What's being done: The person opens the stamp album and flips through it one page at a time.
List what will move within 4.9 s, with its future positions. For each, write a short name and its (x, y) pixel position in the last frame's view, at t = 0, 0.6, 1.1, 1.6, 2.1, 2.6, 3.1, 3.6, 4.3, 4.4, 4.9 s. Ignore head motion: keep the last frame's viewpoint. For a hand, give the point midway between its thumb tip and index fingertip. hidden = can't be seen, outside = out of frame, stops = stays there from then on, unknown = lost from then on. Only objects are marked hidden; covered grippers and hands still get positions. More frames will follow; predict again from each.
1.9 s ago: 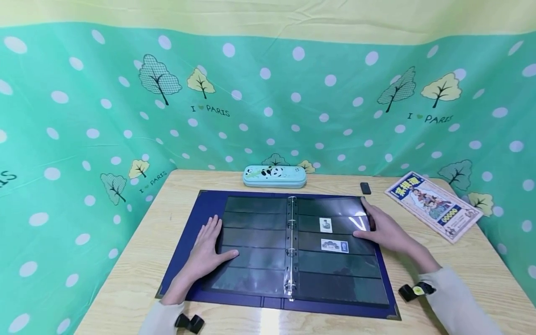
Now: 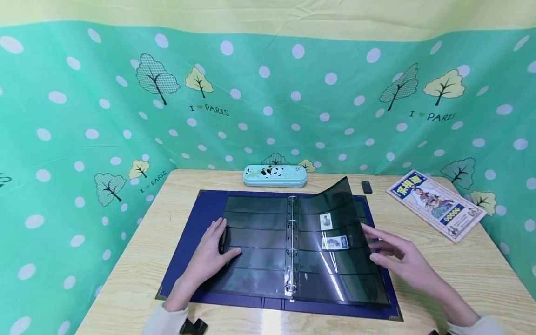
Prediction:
black album page with two bluish-white stamps: (336, 246) (325, 252) (308, 247) (298, 244) (287, 241) (272, 237) (263, 235) (261, 236) (258, 234) stops
left hand: (228, 236) (260, 239) (285, 239) (282, 239) (263, 229) (245, 223) (232, 219) (231, 218) (225, 215) (223, 215) (217, 215)
right hand: (366, 241) (348, 248) (326, 252) (319, 262) (345, 241) (354, 229) (357, 231) (356, 245) stops

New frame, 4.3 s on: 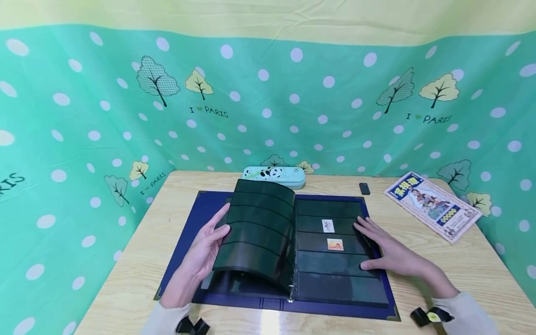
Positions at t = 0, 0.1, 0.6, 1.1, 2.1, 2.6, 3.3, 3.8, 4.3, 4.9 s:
black album page with two bluish-white stamps: (257, 234) (256, 234) (253, 235) (246, 238) (249, 243) stops
left hand: (224, 216) (222, 216) (216, 215) (207, 221) (213, 230) (221, 240) (223, 244) stops

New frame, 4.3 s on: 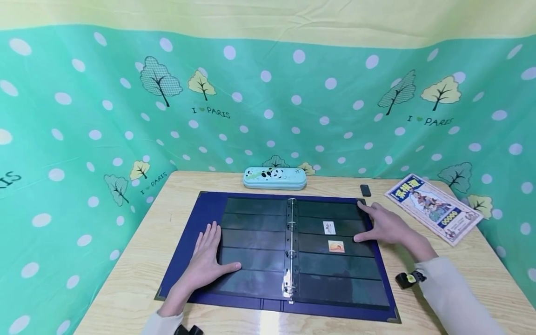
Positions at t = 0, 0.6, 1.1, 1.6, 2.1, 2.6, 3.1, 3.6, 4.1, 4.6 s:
black album page with white and orange stamps: (338, 251) (338, 251) (338, 251) (337, 251) (338, 249) (337, 247) (334, 248) (323, 253) (309, 251) (298, 247)
left hand: (225, 245) (226, 245) (226, 245) (225, 246) (225, 246) (224, 244) (232, 233) (265, 240) (283, 241) (282, 243)
right hand: (355, 222) (353, 223) (363, 223) (369, 242) (371, 247) (371, 245) (357, 250) (341, 254) (326, 258) (318, 255)

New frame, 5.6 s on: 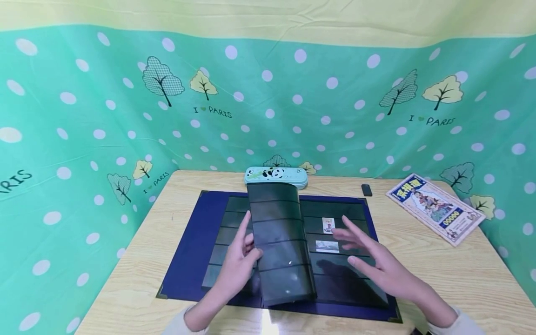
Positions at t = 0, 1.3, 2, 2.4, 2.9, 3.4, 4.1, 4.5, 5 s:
black album page with white and orange stamps: (281, 244) (262, 238) (253, 236) (247, 241) (251, 244) stops
left hand: (251, 230) (228, 224) (214, 219) (207, 225) (211, 230) (219, 233) (224, 243) stops
right hand: (345, 238) (355, 245) (355, 251) stops

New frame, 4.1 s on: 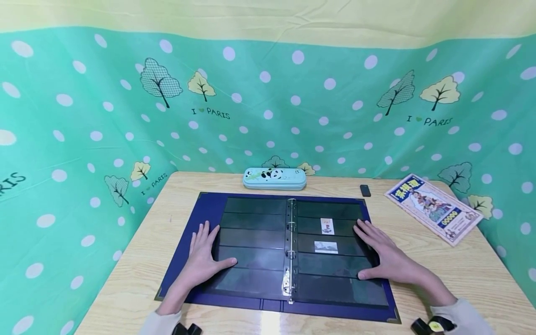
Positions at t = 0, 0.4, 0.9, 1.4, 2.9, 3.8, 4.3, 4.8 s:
left hand: (222, 244) (222, 244) (223, 244) (223, 244) (223, 244) (222, 244) (225, 244) (237, 238)
right hand: (354, 251) (354, 249) (357, 231) (356, 218) (356, 221) (368, 244) (370, 249) (360, 250)

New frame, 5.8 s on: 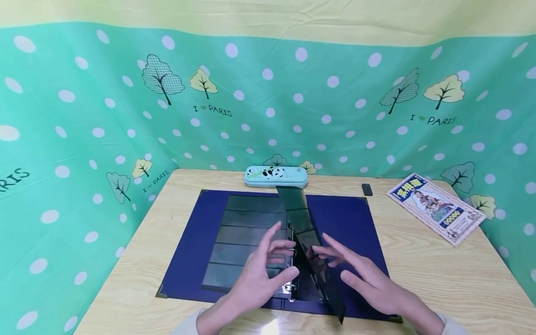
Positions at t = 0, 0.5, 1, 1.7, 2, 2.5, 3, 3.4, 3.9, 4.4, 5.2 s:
black album page with portrait and landscape stamps: (308, 248) (299, 244) (294, 246) (272, 236) (263, 235) (260, 236) (259, 236) (253, 236) (247, 239) (248, 243) (252, 244)
left hand: (286, 245) (284, 243) (271, 241) (241, 228) (231, 225) (230, 223) (222, 223) (212, 222) (206, 228) (208, 234) (219, 241)
right hand: (331, 254) (333, 254) (345, 247) (354, 231) (353, 239) (348, 261) stops

